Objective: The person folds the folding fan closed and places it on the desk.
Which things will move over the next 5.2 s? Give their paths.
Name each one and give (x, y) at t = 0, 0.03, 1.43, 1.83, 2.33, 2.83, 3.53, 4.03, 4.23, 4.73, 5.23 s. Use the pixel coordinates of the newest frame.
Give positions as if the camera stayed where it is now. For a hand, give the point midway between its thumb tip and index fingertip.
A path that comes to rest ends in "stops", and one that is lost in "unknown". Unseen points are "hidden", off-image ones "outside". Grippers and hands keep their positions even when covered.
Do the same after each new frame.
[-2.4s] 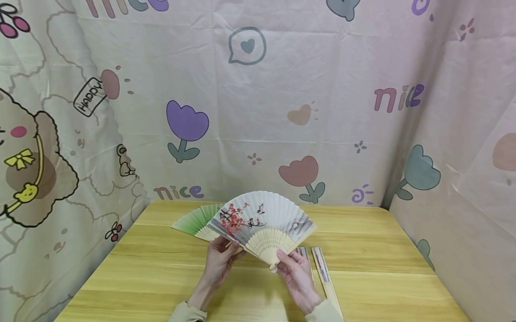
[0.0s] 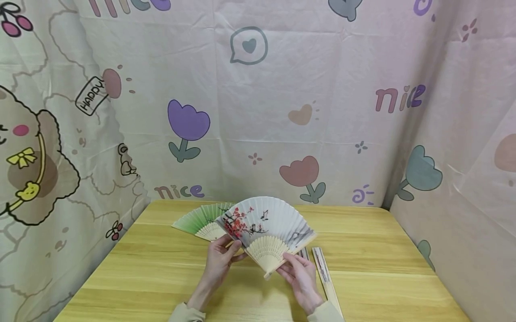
white folding fan with red blossoms: (265, 233) (265, 232) (264, 237) (261, 237) (260, 239) (261, 239) (260, 240) (258, 243) stops
right hand: (279, 256) (278, 256) (271, 262) (269, 263) (269, 262) (268, 263) (267, 265) stops

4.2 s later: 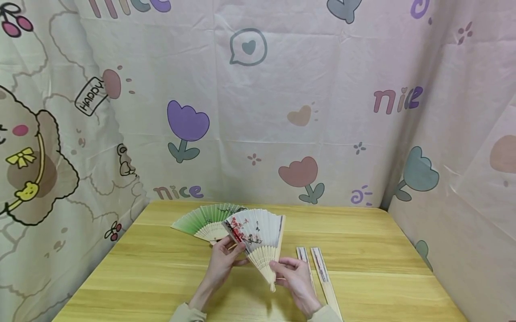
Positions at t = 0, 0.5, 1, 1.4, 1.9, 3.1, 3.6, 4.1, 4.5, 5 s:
right hand: (266, 266) (265, 267) (264, 267) (263, 269) (262, 271) (261, 273) (260, 275) (260, 276) stops

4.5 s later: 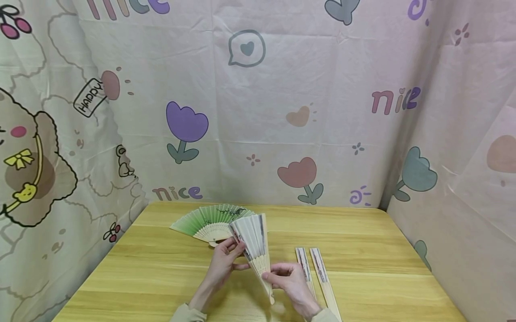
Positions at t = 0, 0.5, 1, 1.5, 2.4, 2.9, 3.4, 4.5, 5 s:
white folding fan with red blossoms: (256, 251) (256, 253) (256, 254) (256, 256) (256, 258) (256, 262) (255, 264) (255, 267) (259, 271)
left hand: (241, 243) (242, 243) (243, 244) (243, 246) (245, 246) (245, 248) (246, 249) (246, 248) (252, 251)
right hand: (259, 278) (257, 279) (257, 281) (256, 282) (255, 283) (254, 286) (253, 287) (253, 290) (257, 290)

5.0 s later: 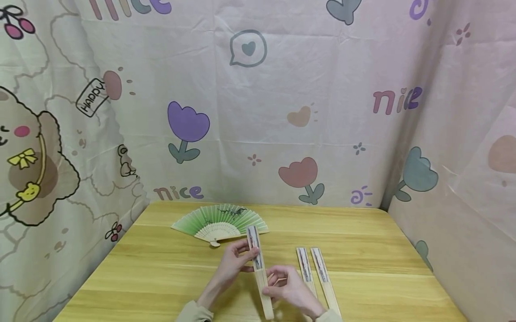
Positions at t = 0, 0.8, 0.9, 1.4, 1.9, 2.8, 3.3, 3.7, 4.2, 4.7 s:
white folding fan with red blossoms: (260, 270) (274, 274) (276, 275) (280, 278) (283, 281) (283, 283) (284, 285) (284, 280) stops
left hand: (253, 250) (266, 252) (268, 253) (272, 256) (274, 257) (273, 261) (271, 261) (264, 253) (241, 237) (202, 228)
right hand: (258, 289) (274, 291) (275, 291) (281, 293) (284, 296) (284, 297) (285, 296) (282, 281) (267, 257) (248, 246)

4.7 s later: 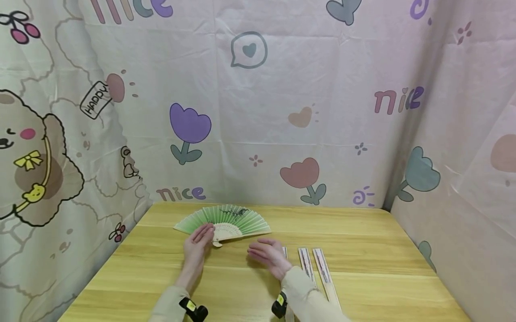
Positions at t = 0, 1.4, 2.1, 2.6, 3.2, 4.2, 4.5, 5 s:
green folding fan: (222, 224) (221, 224) (222, 224) (222, 219) (228, 216) (247, 215) (253, 215) (257, 218)
left hand: (204, 229) (185, 234) (186, 236) (194, 229) (200, 230) (219, 232) (224, 234) (227, 237)
right hand: (249, 246) (230, 237) (231, 237) (234, 234) (239, 234) (254, 240) (262, 241) (266, 244)

